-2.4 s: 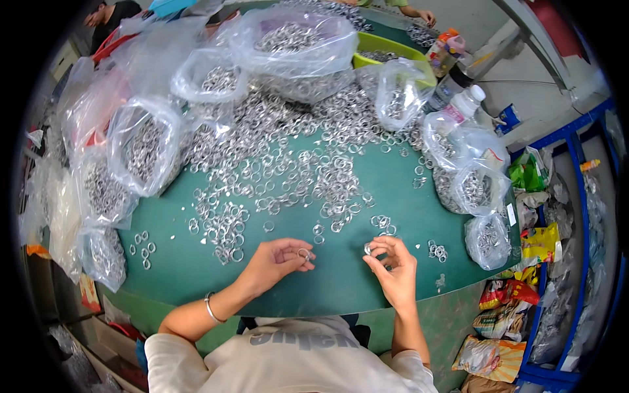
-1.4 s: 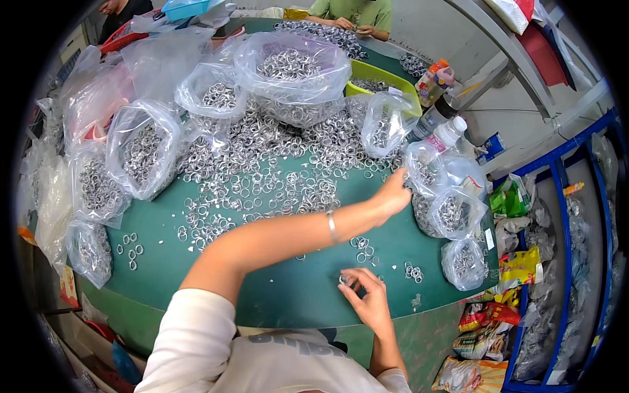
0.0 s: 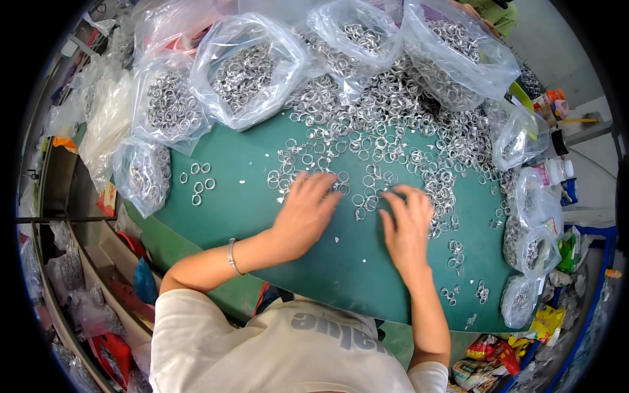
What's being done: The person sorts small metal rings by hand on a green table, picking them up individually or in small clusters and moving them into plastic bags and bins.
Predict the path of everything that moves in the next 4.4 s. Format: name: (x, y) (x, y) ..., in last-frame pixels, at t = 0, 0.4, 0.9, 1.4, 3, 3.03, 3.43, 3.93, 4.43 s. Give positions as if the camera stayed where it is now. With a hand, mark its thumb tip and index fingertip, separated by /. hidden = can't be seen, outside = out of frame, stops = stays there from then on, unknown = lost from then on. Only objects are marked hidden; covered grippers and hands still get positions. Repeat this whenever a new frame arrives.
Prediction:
small silver ring: hidden hidden hidden hidden hidden hidden (442, 235) (479, 288) hidden
left hand: (328, 213)/(340, 197) (346, 219)/(351, 211) (348, 241)/(358, 227) (341, 241)/(352, 231) (361, 186)/(364, 177) (363, 180)/(365, 169) (357, 168)/(358, 164) (346, 213)/(349, 210) (353, 174)/(355, 164)
right hand: (389, 211)/(392, 198) (391, 211)/(393, 207) (383, 229)/(381, 222) (380, 222)/(384, 216) (394, 183)/(397, 172) (390, 180)/(394, 169) (449, 239)/(455, 234) (490, 275)/(492, 272) (376, 168)/(377, 153)

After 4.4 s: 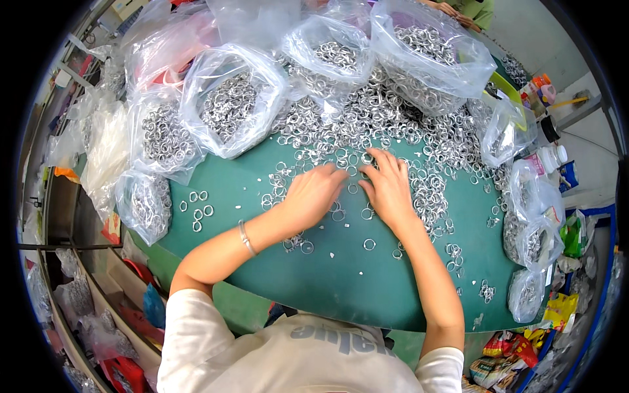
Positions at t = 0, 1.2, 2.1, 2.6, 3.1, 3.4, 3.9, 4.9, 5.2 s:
plain silver ring: hidden (256, 246) (265, 250) (269, 254) (273, 263) (274, 264) (252, 254) stops
plain silver ring: hidden hidden hidden (307, 228) (279, 271) hidden hidden (259, 261) (259, 261)
bunch of silver rings: hidden hidden hidden hidden hidden hidden (325, 241) (320, 249) (321, 256)
left hand: (341, 190)/(343, 180) (260, 257)/(256, 252) (267, 259)/(262, 247) (272, 264)/(267, 251) (278, 275)/(271, 258) (284, 270)/(277, 254) (296, 268)/(292, 244) (307, 245)/(316, 248) (310, 251)/(321, 251)
right hand: (364, 181)/(364, 166) (343, 247)/(339, 223) (308, 231)/(305, 223) (322, 227)/(324, 223) (295, 260)/(291, 252) (303, 244)/(301, 236) (325, 239)/(325, 235) (329, 254)/(328, 245) (340, 251)/(339, 244)

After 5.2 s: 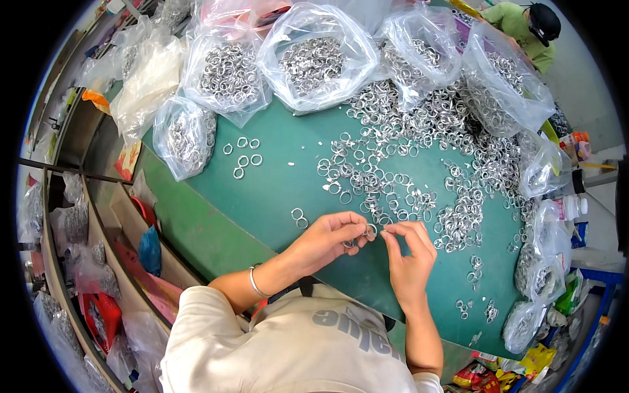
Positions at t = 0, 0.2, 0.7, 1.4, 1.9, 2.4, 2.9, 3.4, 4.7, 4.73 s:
bunch of silver rings: (368, 233) (367, 234) (352, 229) (355, 224) (385, 254) (370, 296) (368, 309) (371, 289) (341, 254) (343, 255)
left hand: (360, 225)/(369, 228) (361, 228)/(369, 230) (349, 220)/(355, 220) (348, 215)/(354, 216) (381, 250)/(386, 250) (368, 296)/(373, 294) (364, 309)/(368, 305) (367, 289)/(371, 287) (339, 259)/(343, 252) (341, 260)/(344, 253)
right hand: (386, 233)/(389, 226) (388, 235)/(391, 228) (556, 200)/(565, 201) (559, 87)/(559, 81) (465, 318)/(462, 324) (450, 353)/(456, 345) (366, 313)/(366, 302) (404, 298)/(406, 286) (394, 202)/(396, 190) (389, 195)/(393, 181)

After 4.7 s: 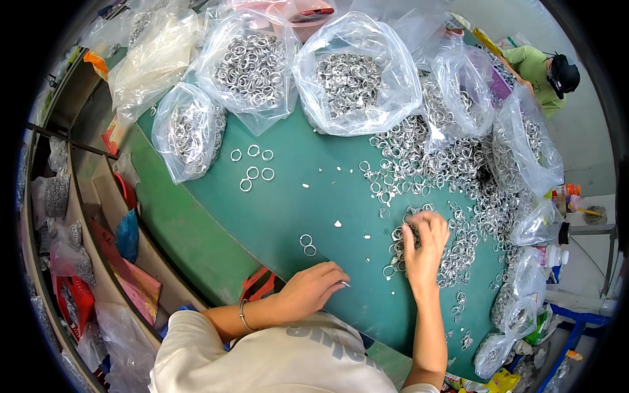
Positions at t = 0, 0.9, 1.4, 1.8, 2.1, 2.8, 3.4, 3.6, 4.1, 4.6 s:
plain silver ring: (306, 240) (306, 240) (306, 240) (306, 240) (306, 240) (306, 240) (310, 223) (303, 211) stops
plain silver ring: (310, 250) (310, 250) (310, 250) (310, 250) (310, 250) (310, 250) (313, 228) (307, 215) stops
bunch of silver rings: (344, 283) (352, 279) (348, 283) (339, 275) (314, 275) (293, 253) (275, 234) (274, 229) (289, 243) (328, 274)
thin silver ring: hidden (377, 192) (379, 200) (377, 243) (357, 273) (377, 269) (376, 268) (376, 268) (375, 266) (351, 274)
left hand: (342, 287)/(346, 281) (350, 285)/(353, 277) (348, 290)/(352, 280) (340, 283)/(344, 269) (321, 284)/(328, 264) (296, 238)/(301, 227) (269, 220)/(286, 210) (265, 221)/(280, 204) (283, 228)/(300, 219) (325, 260)/(343, 258)
right hand: (397, 230)/(403, 218) (381, 198)/(382, 190) (400, 210)/(405, 202) (379, 253)/(382, 250) (361, 288)/(363, 269) (374, 274)/(381, 257) (313, 236)/(314, 217) (310, 219)/(313, 200) (370, 281)/(379, 263) (350, 285)/(354, 279)

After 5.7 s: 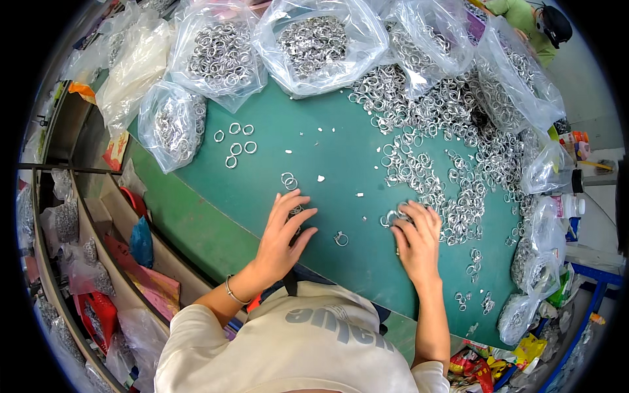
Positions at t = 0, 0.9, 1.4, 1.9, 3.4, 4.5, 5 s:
plain silver ring: (287, 178) (294, 185) (289, 186) (285, 186) (275, 189) stops
plain silver ring: (291, 184) (296, 188) (290, 189) (286, 189) (279, 193) stops
small silver ring: (392, 217) (334, 199) (329, 204) (326, 202) (352, 213) (359, 216) (349, 227)
small silver ring: hidden hidden hidden hidden hidden (179, 146) (265, 182)
left hand: (310, 230)/(314, 212) (291, 201)/(293, 180) (292, 197)/(295, 179) (288, 198)/(288, 181) (167, 142)/(163, 136) (182, 153)/(173, 146) (258, 186)/(256, 175)
right hand: (395, 229)/(398, 221) (340, 199)/(340, 192) (339, 204)/(338, 194) (328, 207)/(328, 196) (353, 217)/(352, 211) (360, 217)/(358, 213) (352, 231)/(350, 220)

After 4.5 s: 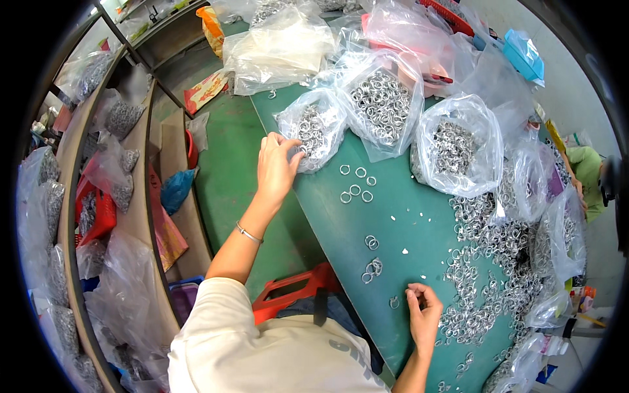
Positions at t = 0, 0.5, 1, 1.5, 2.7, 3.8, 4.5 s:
small silver ring: (409, 291) (402, 296) (410, 296) (411, 293) (436, 336) (477, 392) outside
small silver ring: (303, 148) (373, 231) (409, 293) (410, 291) (436, 335) hidden hidden
left hand: (301, 156)/(298, 144) (365, 231)/(371, 223) (404, 296)/(409, 289) (405, 294)/(411, 289) (428, 333)/(433, 334) (435, 331)/(443, 327) (428, 344)/(436, 339)
right hand: (409, 292)/(409, 288) (402, 300)/(406, 291) (411, 299)/(414, 295) (410, 298)/(414, 293) (437, 343)/(444, 339) outside outside

